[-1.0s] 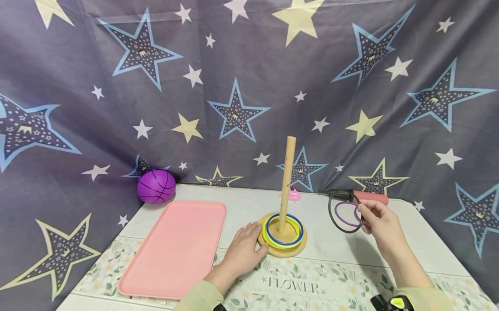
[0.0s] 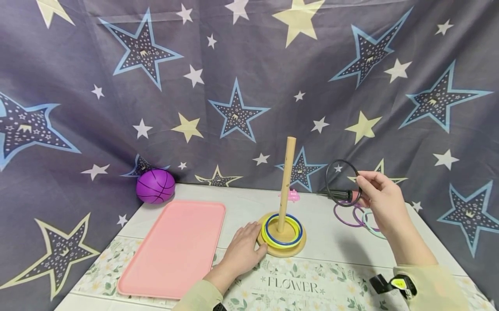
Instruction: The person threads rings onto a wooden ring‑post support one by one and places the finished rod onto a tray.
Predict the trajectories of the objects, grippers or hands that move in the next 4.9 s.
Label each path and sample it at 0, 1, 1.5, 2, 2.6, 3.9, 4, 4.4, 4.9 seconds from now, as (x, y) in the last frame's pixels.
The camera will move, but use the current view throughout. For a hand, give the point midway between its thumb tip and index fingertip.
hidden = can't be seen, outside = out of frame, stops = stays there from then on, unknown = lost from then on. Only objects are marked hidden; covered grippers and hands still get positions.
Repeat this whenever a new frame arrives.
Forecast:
black ring: (344, 183) (320, 153) (305, 149) (296, 151) (294, 158) (289, 184) (288, 187) (285, 198) (284, 210)
right hand: (349, 176) (329, 146) (315, 142) (307, 144) (305, 152) (300, 178) (299, 181) (296, 192) (295, 203)

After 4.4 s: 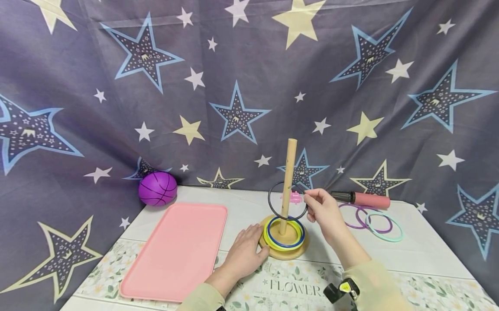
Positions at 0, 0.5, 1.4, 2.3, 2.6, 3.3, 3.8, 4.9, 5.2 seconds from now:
black ring: (288, 200) (287, 212) (285, 226) (286, 228) stops
right hand: (298, 194) (297, 205) (296, 218) (296, 221) (296, 221) (296, 222) (303, 218) (358, 217) (371, 218)

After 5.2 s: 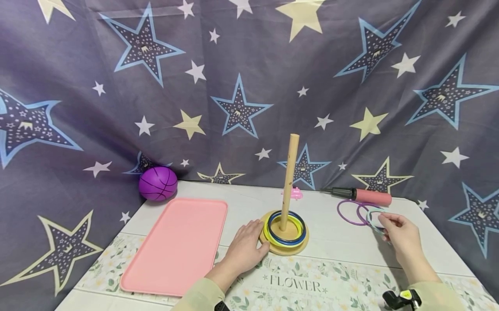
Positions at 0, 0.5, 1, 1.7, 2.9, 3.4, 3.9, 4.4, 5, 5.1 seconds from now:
mint green ring: (385, 224) (385, 224) (385, 224) (386, 224) (389, 230) (387, 231) (380, 215) (364, 196) (348, 180) (344, 175)
right hand: (373, 215) (397, 220) (402, 222) (398, 226) (400, 225) (399, 225) (387, 212) (368, 189) (353, 172) (349, 168)

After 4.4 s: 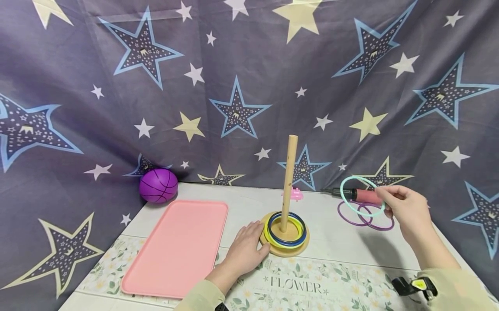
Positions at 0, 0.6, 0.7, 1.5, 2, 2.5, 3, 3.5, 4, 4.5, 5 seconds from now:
mint green ring: (363, 196) (347, 181) (343, 176) (317, 153) (303, 152) (300, 162) (297, 178) (293, 190) (292, 204) (291, 217) (289, 225)
right hand: (368, 190) (352, 173) (348, 169) (325, 145) (312, 145) (309, 154) (306, 170) (301, 183) (299, 195) (298, 208) (296, 216)

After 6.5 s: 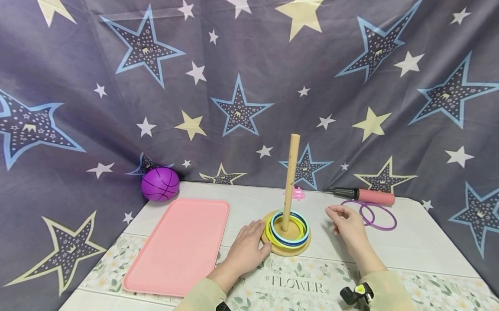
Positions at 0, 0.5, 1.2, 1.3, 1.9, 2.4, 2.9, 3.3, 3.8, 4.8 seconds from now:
purple ring: (378, 217) (378, 217) (377, 217) (377, 217) (378, 216) (376, 216) (377, 215) (374, 214) (374, 206) (354, 186)
right hand: (322, 208) (348, 209) (363, 214) (363, 214) (366, 220) (364, 223) (364, 222) (372, 214) (379, 201) (365, 176)

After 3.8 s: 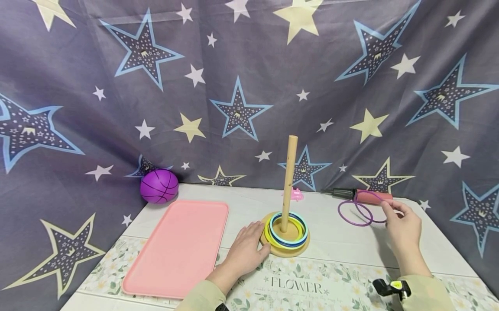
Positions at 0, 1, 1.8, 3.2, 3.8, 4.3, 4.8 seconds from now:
purple ring: (373, 206) (353, 187) (339, 155) (301, 154) (296, 173) (294, 189) (291, 206)
right hand: (377, 202) (363, 177) (352, 148) (314, 146) (307, 165) (304, 181) (301, 197)

